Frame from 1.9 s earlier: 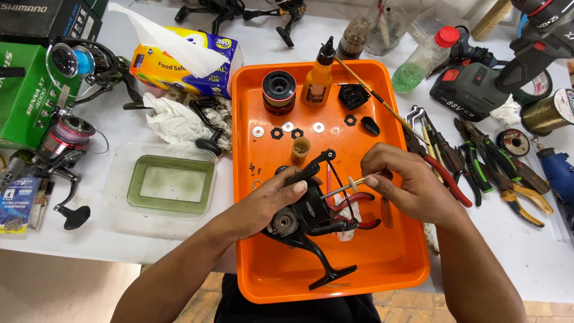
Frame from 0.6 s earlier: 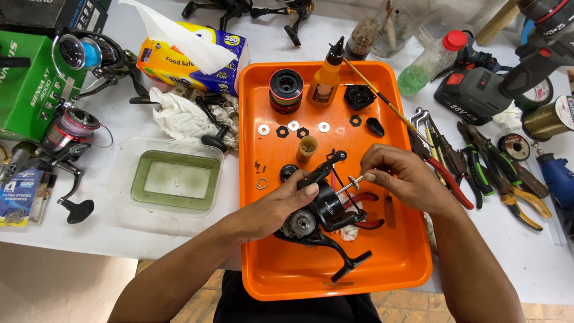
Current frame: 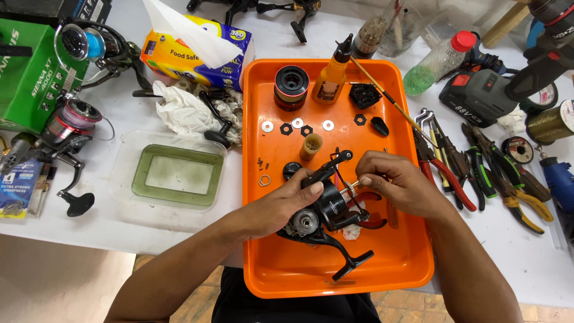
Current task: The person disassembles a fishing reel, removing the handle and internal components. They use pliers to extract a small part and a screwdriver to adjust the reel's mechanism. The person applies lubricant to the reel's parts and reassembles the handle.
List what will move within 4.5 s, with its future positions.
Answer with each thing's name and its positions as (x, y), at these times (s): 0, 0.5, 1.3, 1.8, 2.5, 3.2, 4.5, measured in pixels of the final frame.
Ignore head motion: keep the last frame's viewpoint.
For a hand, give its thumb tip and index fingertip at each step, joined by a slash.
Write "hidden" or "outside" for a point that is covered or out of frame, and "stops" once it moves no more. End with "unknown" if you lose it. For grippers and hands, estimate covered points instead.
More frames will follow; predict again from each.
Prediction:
right hand: (360, 178)/(356, 190) (356, 182)/(351, 189) (358, 182)/(356, 196) (368, 180)/(363, 189) (366, 183)/(357, 193) (362, 184)/(356, 196) (358, 189)/(357, 193)

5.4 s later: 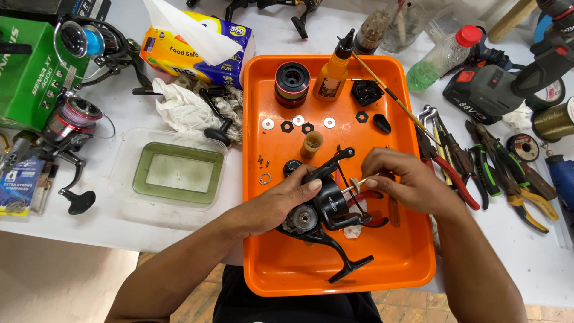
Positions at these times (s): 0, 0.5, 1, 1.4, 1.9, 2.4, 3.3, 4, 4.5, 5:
black spinning fishing reel: (319, 208) (321, 209) (320, 209) (320, 208) (320, 210) (320, 210) (320, 208) (317, 196) (313, 174) (308, 173)
left hand: (320, 185)/(328, 186) (322, 188)/(329, 189) (325, 190)/(333, 191) (324, 190)/(333, 189) (324, 191)/(333, 190) (322, 188)/(330, 189) (326, 191)/(337, 187) (314, 181)/(326, 168) (297, 160)/(309, 144) (291, 159)/(305, 136)
right hand: (366, 181)/(364, 188) (361, 182)/(359, 191) (373, 170)/(373, 191) (368, 184)/(366, 183) (365, 189)/(363, 188) (361, 193)/(361, 192) (357, 188)/(355, 187) (368, 177)/(363, 146) (374, 175)/(370, 151) (387, 162)/(367, 172)

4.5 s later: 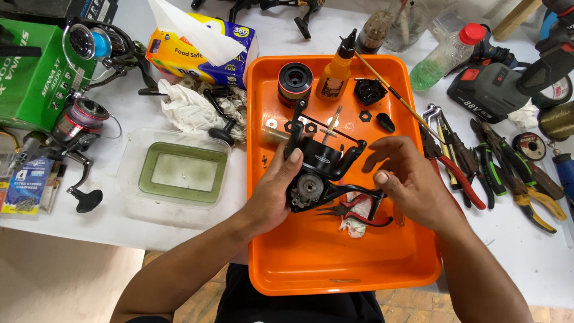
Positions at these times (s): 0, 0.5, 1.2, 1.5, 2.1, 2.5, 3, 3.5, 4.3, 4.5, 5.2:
black spinning fishing reel: (316, 172) (311, 171) (230, 123) (220, 121) (235, 129) (279, 140) (329, 147) (326, 151) (321, 150) (321, 151) (340, 167)
small tan grease tube: (274, 136) (274, 136) (275, 141) (276, 104) (263, 92) (269, 99) stops
left hand: (300, 158)/(312, 143) (294, 157)/(308, 135) (198, 116)/(215, 91) (182, 116)/(205, 92) (199, 119)/(216, 97) (267, 151)/(262, 117) (317, 182)/(317, 131) (313, 175)/(312, 125) (310, 174)/(308, 124) (314, 177)/(312, 125) (325, 209)/(333, 141)
right hand: (378, 173)/(374, 150) (390, 161)/(370, 171) (285, 153)/(292, 144) (278, 124)/(291, 111) (269, 113)/(277, 104) (382, 110)/(369, 96) (354, 176)/(401, 123) (323, 184)/(352, 136) (325, 171)/(324, 133) (325, 175)/(327, 133) (383, 108)/(376, 107)

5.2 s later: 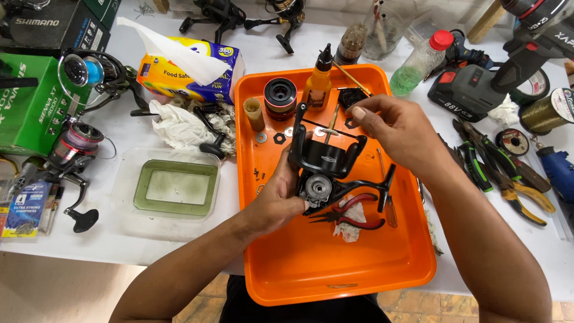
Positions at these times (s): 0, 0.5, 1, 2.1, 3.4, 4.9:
black spinning fishing reel: (321, 173) (325, 181) (324, 181) (324, 180) (324, 180) (296, 164)
left hand: (310, 215)/(313, 148) (312, 221)/(321, 153) (310, 221)/(320, 153) (306, 225)/(318, 155) (304, 225)/(319, 154) (267, 156)/(292, 136)
right hand: (358, 114)/(352, 114) (344, 115)/(341, 126) (341, 121)/(337, 133) (343, 121)/(338, 131) (341, 123)/(335, 131) (385, 181)/(386, 177)

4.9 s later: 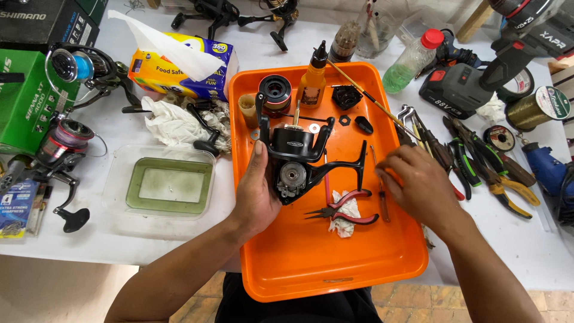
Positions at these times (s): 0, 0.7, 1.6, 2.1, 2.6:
left hand: (264, 152)/(288, 132) (265, 152)/(278, 134) (269, 159)/(277, 133) (276, 159)/(277, 135) (278, 161)/(279, 134)
right hand: (379, 177)/(380, 173) (369, 152)/(374, 153) (373, 173)/(374, 171) (302, 190)/(302, 193) (305, 187)/(304, 197)

